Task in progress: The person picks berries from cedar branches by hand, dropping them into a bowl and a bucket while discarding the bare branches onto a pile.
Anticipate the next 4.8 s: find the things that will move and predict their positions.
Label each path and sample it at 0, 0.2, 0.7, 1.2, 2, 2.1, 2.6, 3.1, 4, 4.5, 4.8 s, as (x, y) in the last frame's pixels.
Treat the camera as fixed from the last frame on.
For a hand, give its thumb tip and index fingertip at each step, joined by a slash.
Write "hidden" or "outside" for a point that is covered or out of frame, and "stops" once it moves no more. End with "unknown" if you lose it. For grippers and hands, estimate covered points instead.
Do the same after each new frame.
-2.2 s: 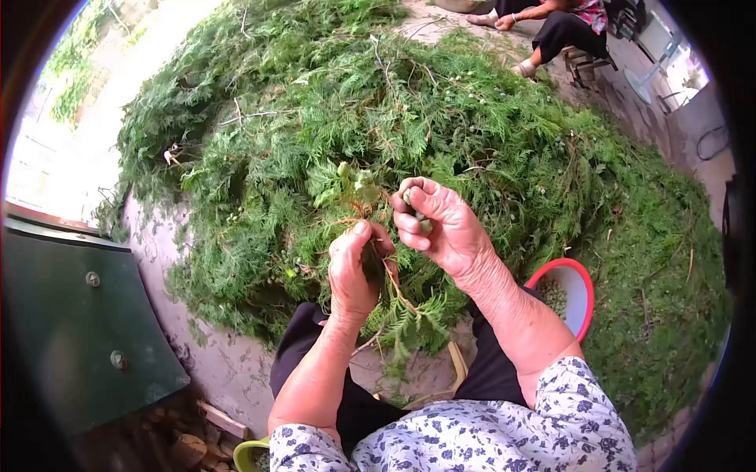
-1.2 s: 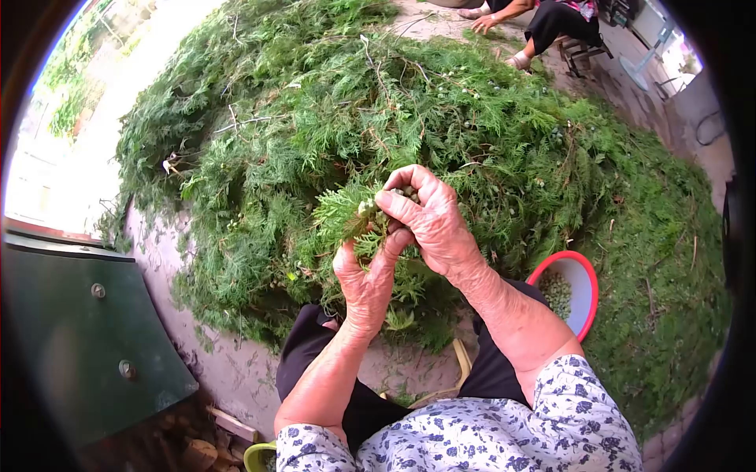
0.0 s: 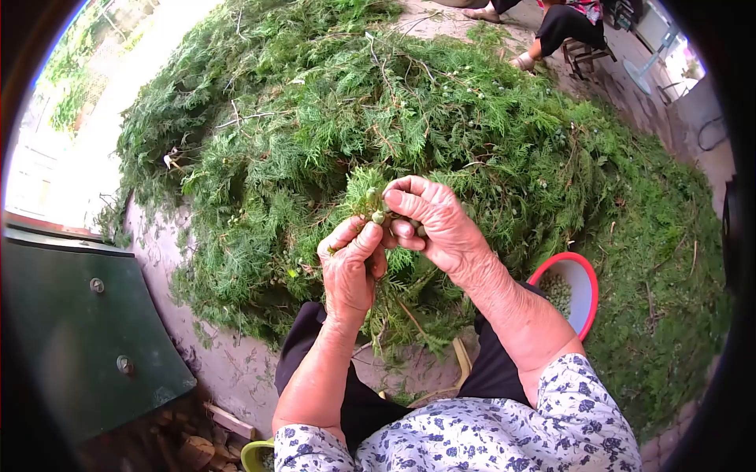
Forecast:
forked cedar branch with green berries: (383, 262) (382, 262) (379, 264) (385, 269) (373, 356) (372, 362) (360, 337) (380, 305) (464, 302) (409, 302) (366, 327)
handful of green cedar berries: (416, 227) (420, 215) (415, 217) (423, 216) (595, 277) (596, 285) hidden hidden hidden hidden hidden
small cedar sprig: hidden hidden hidden hidden hidden hidden hidden hidden (470, 366) (419, 351) (432, 368)
left hand: (374, 225)/(379, 222) (373, 224)/(381, 221) (373, 222)/(378, 220) (382, 226)/(388, 227) (202, 310)/(229, 309) (176, 327)/(201, 322) (111, 308)/(134, 330) (116, 282)/(140, 313) (438, 383)/(420, 369) (401, 365)/(397, 358) (360, 373)/(362, 358)
right hand: (393, 194)/(392, 199) (410, 182)/(407, 188) (389, 203)/(389, 201) (400, 193)/(400, 194) (604, 256)/(597, 260) (606, 271)/(601, 271) (638, 288)/(635, 270) (435, 393)/(436, 376) (448, 342)/(433, 342) (412, 370)/(410, 345) (476, 357)/(471, 346)

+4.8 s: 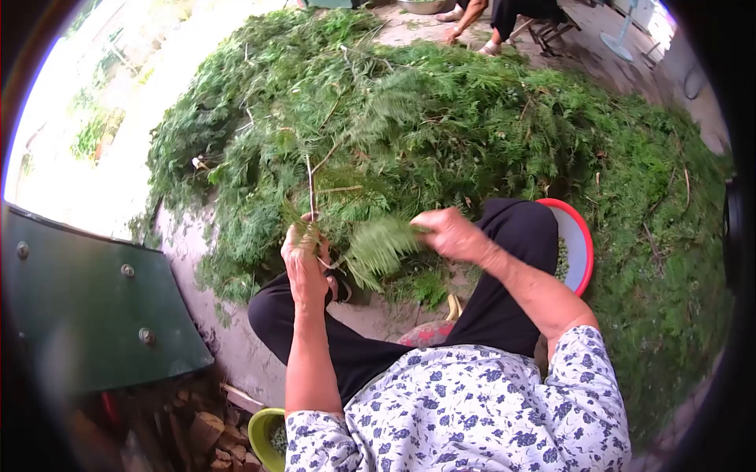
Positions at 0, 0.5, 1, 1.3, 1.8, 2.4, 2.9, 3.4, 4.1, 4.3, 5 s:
forked cedar branch with green berries: (314, 186) (319, 164) (384, 218) (405, 258) hidden hidden hidden hidden hidden hidden hidden
bushy cedar branch: hidden hidden hidden hidden hidden (349, 205) (349, 205) (349, 205) (342, 201) (332, 193) (374, 101)
left hand: (312, 223)/(316, 219) (302, 209)/(313, 202) (359, 255)/(369, 253) (351, 272)/(358, 273) (147, 187)/(151, 186) (233, 194)/(236, 192) (216, 202)/(221, 198) (218, 199)/(223, 194) (214, 204)/(217, 198) (211, 207)/(213, 201) (222, 196)/(225, 191)
right hand: (419, 236)/(412, 226) (485, 158)/(479, 159) (489, 155)/(484, 155) (500, 151)/(496, 149) (446, 154)/(440, 155) (374, 192)/(375, 192) (337, 166)/(334, 166) (312, 172)/(314, 170) (337, 173)/(340, 168) (344, 170)/(347, 168) (381, 116)/(376, 111)

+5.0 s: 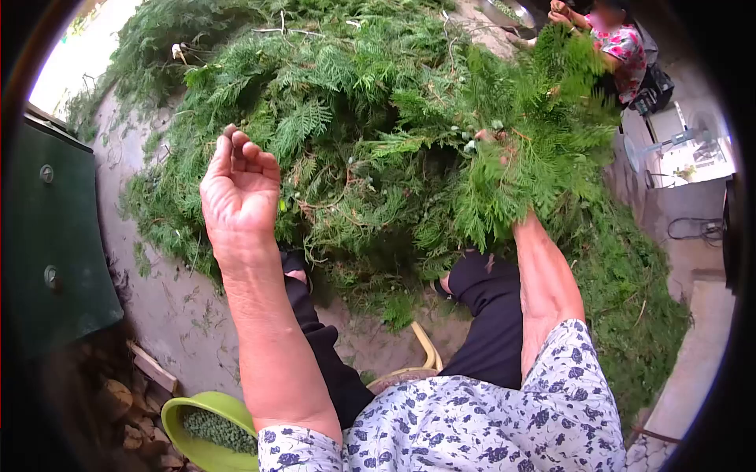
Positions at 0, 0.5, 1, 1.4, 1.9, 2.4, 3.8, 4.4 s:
bushy cedar branch: (514, 132) (368, 150) (315, 144) stops
long thin cedar branch with blue-green berries: hidden hidden (328, 214) (338, 218) (431, 137) (439, 162) (411, 158) (439, 147)
left hand: (218, 139)/(227, 132) (179, 156)/(186, 149) (152, 173)/(159, 164) (154, 173)/(159, 166) (214, 145)/(225, 137) (469, 215)/(445, 192) (409, 153)/(412, 164) (422, 151)/(394, 141)
right hand: (501, 148)/(490, 132) (414, 150)/(415, 144) (318, 220)/(330, 214) (345, 222)/(360, 217) (441, 155)/(442, 176) (435, 155)/(437, 173) (461, 144)/(451, 152) (470, 144)/(462, 127)

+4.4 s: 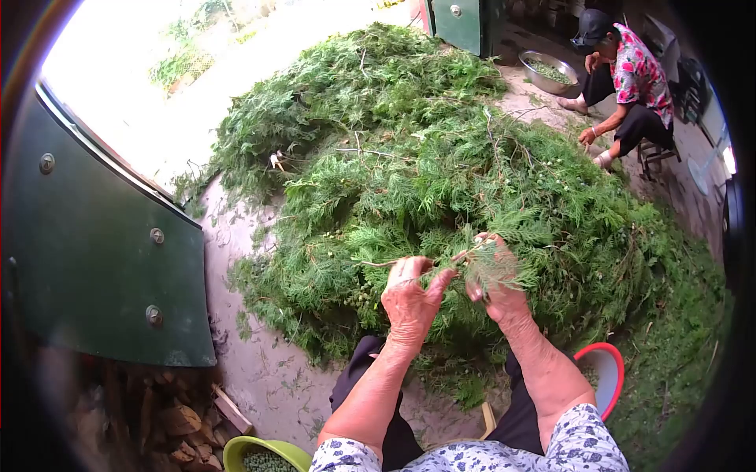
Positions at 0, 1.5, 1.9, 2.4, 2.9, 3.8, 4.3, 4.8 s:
long thin cedar branch with blue-green berries: (458, 262) (438, 282) (439, 278) (433, 278) (439, 278) (394, 252) (423, 245) (445, 267)
handful of blue-green cedar berries: hidden (457, 265) (479, 260) (457, 272) (473, 261) hidden hidden hidden
left hand: (446, 267)/(427, 262) (450, 271)/(446, 275) (445, 267)/(445, 266) (434, 261)/(434, 267) (447, 267)/(444, 271) (351, 241)/(366, 234) (373, 251)/(383, 244) (425, 263)/(419, 259)
right hand: (480, 257)/(477, 243) (457, 265)/(454, 259) (487, 240)/(476, 242) (455, 270)/(449, 266) (458, 258)/(457, 248) (434, 319)/(423, 318) (435, 280)/(437, 287) (445, 284)/(455, 297)

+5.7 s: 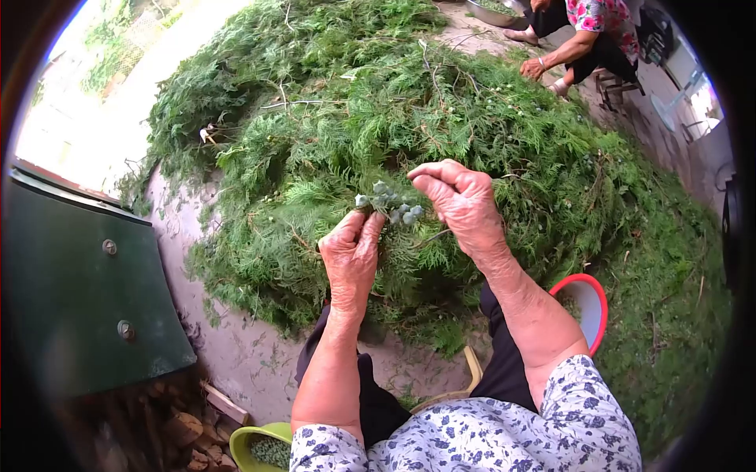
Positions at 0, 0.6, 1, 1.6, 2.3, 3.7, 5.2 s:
handful of blue-green cedar berries: hidden (432, 206) (439, 203) (451, 198) (431, 202) (436, 219) hidden
left hand: (378, 215)/(370, 229) (388, 221)/(379, 234) (388, 219)/(377, 236) (387, 218)/(391, 221) (403, 230)/(403, 219) (362, 216)/(362, 208) (387, 226)/(389, 219)
right hand: (417, 183)/(414, 178) (401, 204)/(405, 193) (412, 201)/(407, 193) (443, 166)/(433, 158) (402, 206)/(403, 202) (414, 183)/(414, 190) (394, 224)/(389, 203)

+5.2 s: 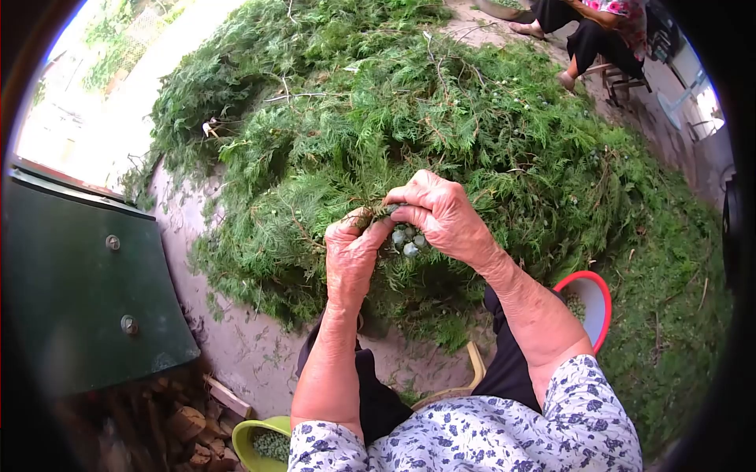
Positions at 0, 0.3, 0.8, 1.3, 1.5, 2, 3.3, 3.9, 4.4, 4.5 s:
handful of blue-green cedar berries: hidden (435, 204) (425, 199) (418, 203) (415, 205) (414, 204) (458, 199) (588, 307) hidden hidden
left hand: (389, 221)/(392, 214) (381, 217)/(382, 205) (366, 202)/(376, 202) (391, 221)/(390, 207) (388, 222)/(390, 210) (387, 221)/(386, 208) (390, 220)/(390, 214) (386, 221)/(382, 209) (398, 224)/(382, 209) (401, 227)/(384, 210)
right hand: (397, 218)/(391, 197) (421, 176)/(411, 175) (396, 219)/(403, 186) (399, 232)/(394, 202) (400, 220)/(397, 198) (398, 209)/(400, 203) (452, 168)/(441, 165) (592, 297)/(591, 293) (577, 235)/(572, 227) (510, 228)/(508, 211)

